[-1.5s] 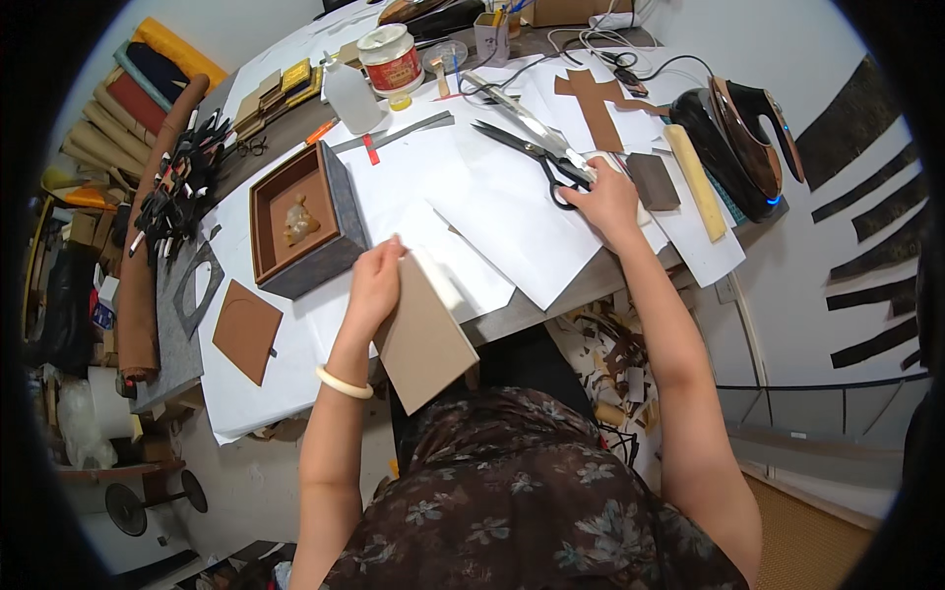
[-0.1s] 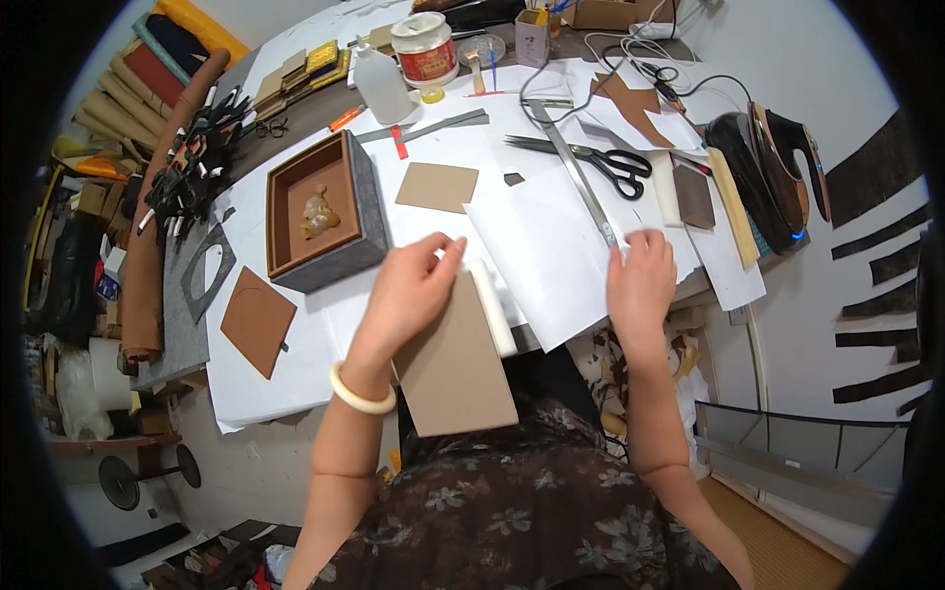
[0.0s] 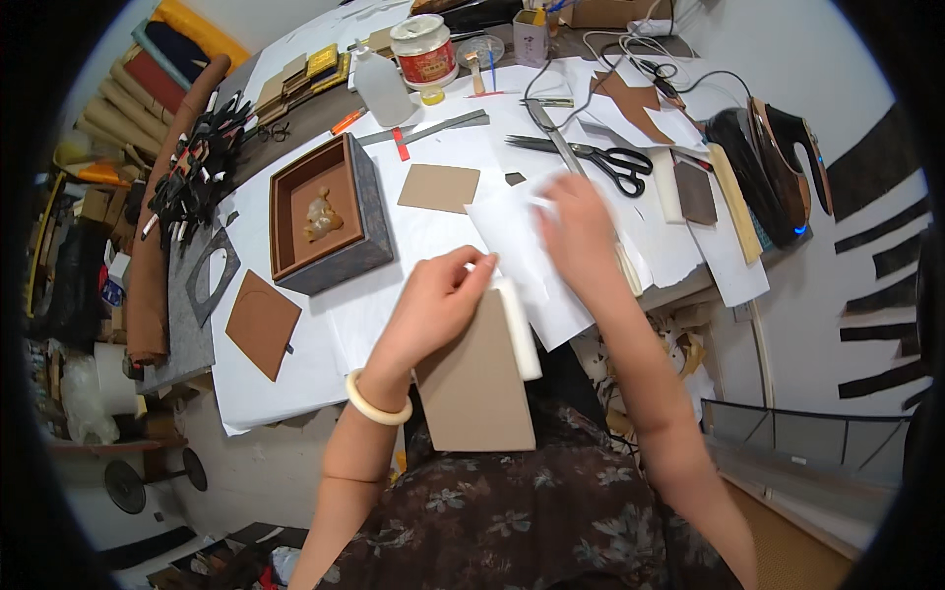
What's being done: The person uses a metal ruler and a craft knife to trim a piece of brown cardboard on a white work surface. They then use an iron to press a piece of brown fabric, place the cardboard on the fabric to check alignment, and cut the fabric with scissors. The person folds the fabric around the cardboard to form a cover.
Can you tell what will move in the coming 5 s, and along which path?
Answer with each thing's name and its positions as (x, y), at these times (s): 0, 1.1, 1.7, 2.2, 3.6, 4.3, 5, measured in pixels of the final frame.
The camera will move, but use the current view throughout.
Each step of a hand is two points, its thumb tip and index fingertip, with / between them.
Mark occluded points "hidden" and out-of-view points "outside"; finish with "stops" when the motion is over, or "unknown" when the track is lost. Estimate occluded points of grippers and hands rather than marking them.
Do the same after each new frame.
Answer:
brown cardboard panel with white foam padding: (475, 369) (412, 229) (470, 306) (509, 305) (529, 251) stops
long knife with white handle: (569, 159) (569, 159) (569, 159) (569, 159) (605, 203) (576, 259) (566, 267)
small tan cardboard piece: (439, 187) (674, 281) (821, 262) (384, 1) hidden hidden hidden
left hand: (490, 260)/(485, 274) (466, 140)/(456, 169) (477, 204)/(469, 227) (531, 221)/(509, 230) (517, 184)/(504, 157) (536, 243)/(527, 200) (534, 244)/(528, 201)
right hand: (537, 214)/(544, 198) (710, 274)/(710, 275) (806, 301)/(796, 296) outside (643, 274)/(649, 258) (632, 333)/(643, 319) (627, 336)/(629, 328)

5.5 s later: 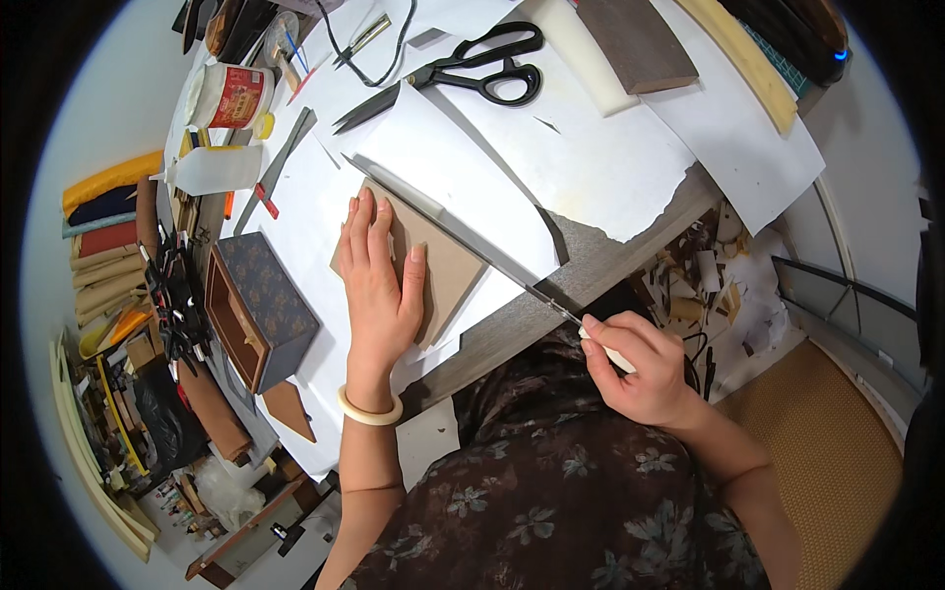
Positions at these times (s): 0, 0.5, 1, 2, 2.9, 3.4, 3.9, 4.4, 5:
brown cardboard panel with white foam padding: (422, 263) (419, 259) (419, 261) (420, 258) (421, 251) (422, 248) (434, 245) (360, 226) (383, 241)
long knife with white handle: (487, 260) (480, 253) (480, 253) (474, 250) (480, 266) (475, 261) (513, 231) (578, 163) (514, 226)
right hand: (588, 340)/(587, 319) (583, 326)/(580, 306) (579, 331)/(580, 315) (581, 330)/(578, 312) (595, 341)/(593, 329) (587, 333)/(583, 321) (626, 345)/(632, 333) (655, 329)/(671, 314) (638, 322)/(641, 303)

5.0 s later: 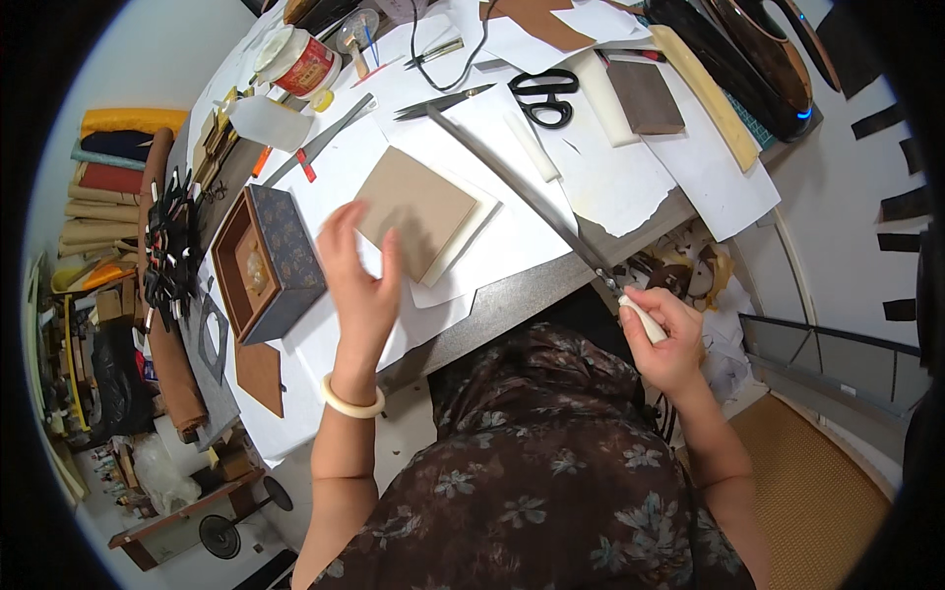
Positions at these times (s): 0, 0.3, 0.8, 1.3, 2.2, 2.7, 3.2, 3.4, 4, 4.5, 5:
long knife with white handle: (539, 209) (523, 240) (524, 243) (511, 240) (561, 221) (562, 195) (517, 238) (518, 243) (516, 246) (521, 255) (520, 246)
left hand: (394, 235)/(350, 199) (441, 224)/(415, 181) (450, 226)/(421, 178) (447, 226)/(423, 178) (449, 234)/(420, 171) (427, 260)/(391, 154) (462, 243)/(425, 182) stops
right hand: (623, 311)/(627, 294) (609, 313)/(610, 296) (609, 308)/(610, 295) (588, 301)/(585, 287) (618, 316)/(623, 306) (623, 318)/(629, 307) (596, 318)/(599, 306) (591, 326)/(594, 314) (584, 322)/(583, 309) (593, 337)/(593, 329) (590, 331)/(590, 320)

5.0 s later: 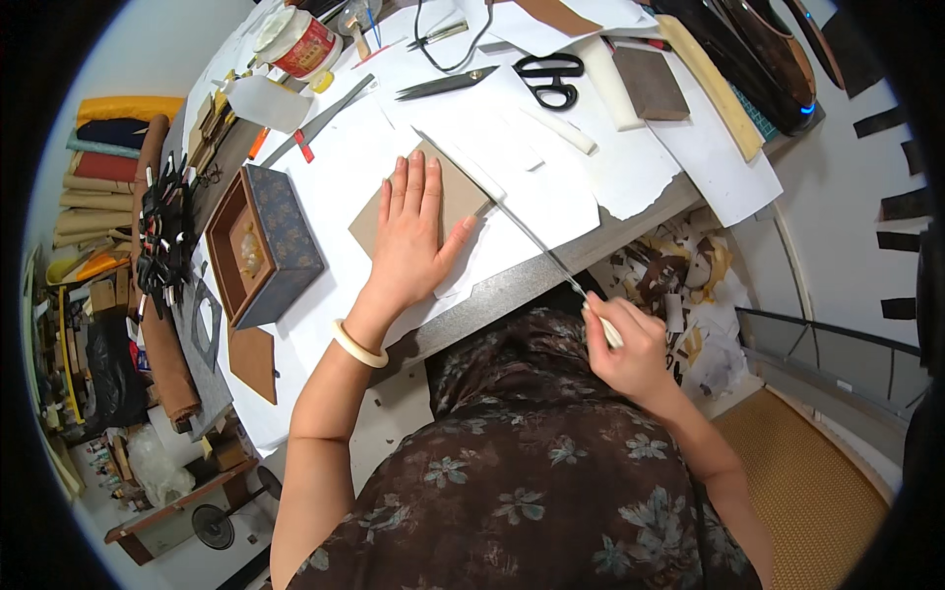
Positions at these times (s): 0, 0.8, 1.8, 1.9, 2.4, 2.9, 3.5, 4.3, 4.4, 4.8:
brown cardboard panel with white foam padding: (419, 211) (435, 240) (355, 229) (339, 255) (353, 281) (370, 347) (347, 352) (361, 265) stops
long knife with white handle: (523, 229) (709, 146) (501, 144) (492, 137) stops
white foam offcut strip: (561, 128) (628, 135) hidden hidden hidden hidden hidden hidden hidden hidden
white foam offcut strip: (517, 140) (604, 144) hidden hidden hidden hidden hidden hidden hidden hidden
left hand: (471, 223)/(429, 162) (568, 129)/(611, 109) (307, 285)/(363, 185) (258, 295)/(342, 182) (295, 317)/(327, 267) (344, 373)/(343, 350) (351, 402)/(320, 364) (355, 504)/(361, 510) (379, 546)/(381, 548) outside
right hand: (593, 315)/(593, 303) (701, 308)/(716, 293) (597, 203)/(592, 180) (575, 189)/(571, 162) (356, 274)/(355, 218) (366, 343)/(363, 315) (353, 354)/(340, 320) (360, 204)/(358, 186) (351, 201)/(350, 165) (292, 355)/(285, 354)

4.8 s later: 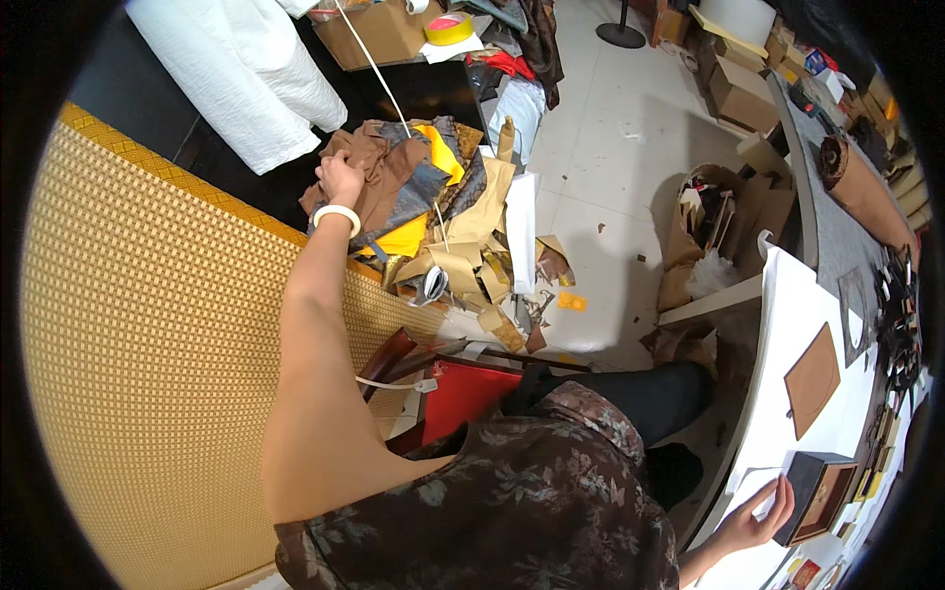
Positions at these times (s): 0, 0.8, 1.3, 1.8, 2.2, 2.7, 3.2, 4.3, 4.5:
brown cardboard panel with white foam padding: (756, 494) (748, 531) (742, 553) (737, 563) (733, 570) outside stops
brown patterned fabric piece: (369, 170) (662, 187) (730, 533) outside outside (719, 569) (742, 545) (724, 518) (724, 518)
left hand: (358, 160)/(351, 159) (657, 83)/(655, 106) (760, 511)/(757, 507) outside (803, 587)/outside (778, 525)/(781, 511) (752, 517)/(768, 516) (725, 515)/(742, 518) (723, 522)/(744, 526)
right hand: (775, 489)/(781, 481) (704, 322)/(773, 256) (735, 547)/(758, 543) (715, 553)/(764, 549) (710, 581)/(765, 573) outside (733, 562)/(756, 552) unknown

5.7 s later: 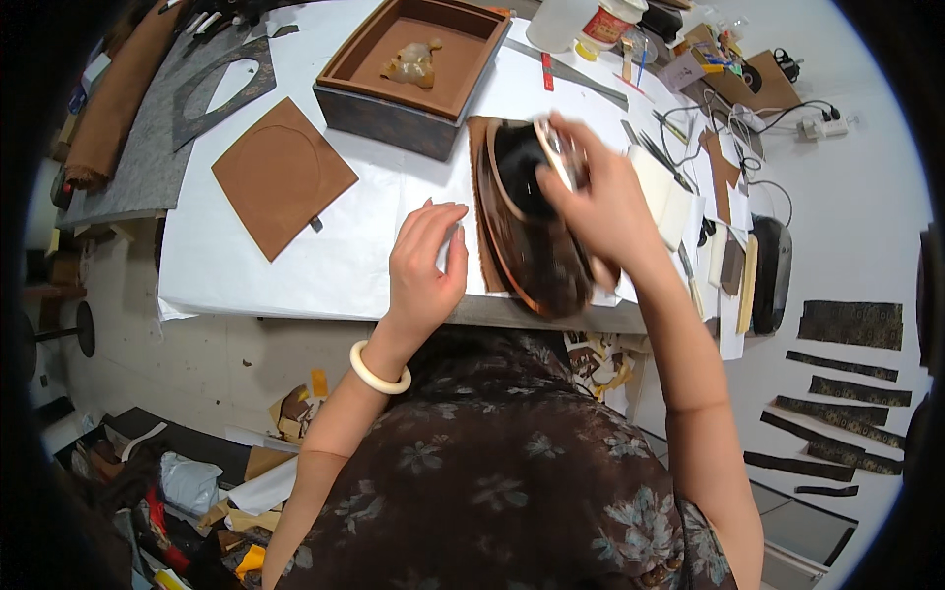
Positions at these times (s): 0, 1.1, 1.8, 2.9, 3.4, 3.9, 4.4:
brown cardboard panel with white foam padding: (664, 199) (664, 199) (664, 199) (664, 199) (664, 199) (679, 162) (547, 183)
black and copper iron: (539, 214) (601, 198) (618, 206) (810, 273) (805, 285) stops
dark patterned box with brown lining: (412, 74) (412, 74) (412, 74) (405, 60) (373, 63) stops
left hand: (455, 233)/(464, 213) (490, 263)/(500, 241) (476, 252)/(489, 236) (370, 127)/(366, 98) (438, 169)/(451, 136) (458, 225)/(464, 206) (495, 201)/(491, 182)
right hand: (549, 174)/(554, 126) (609, 155)/(620, 113) (618, 159)/(627, 115) (821, 272)/(821, 279) (689, 216)/(706, 179) (693, 180)/(699, 170) (592, 179)/(580, 174)

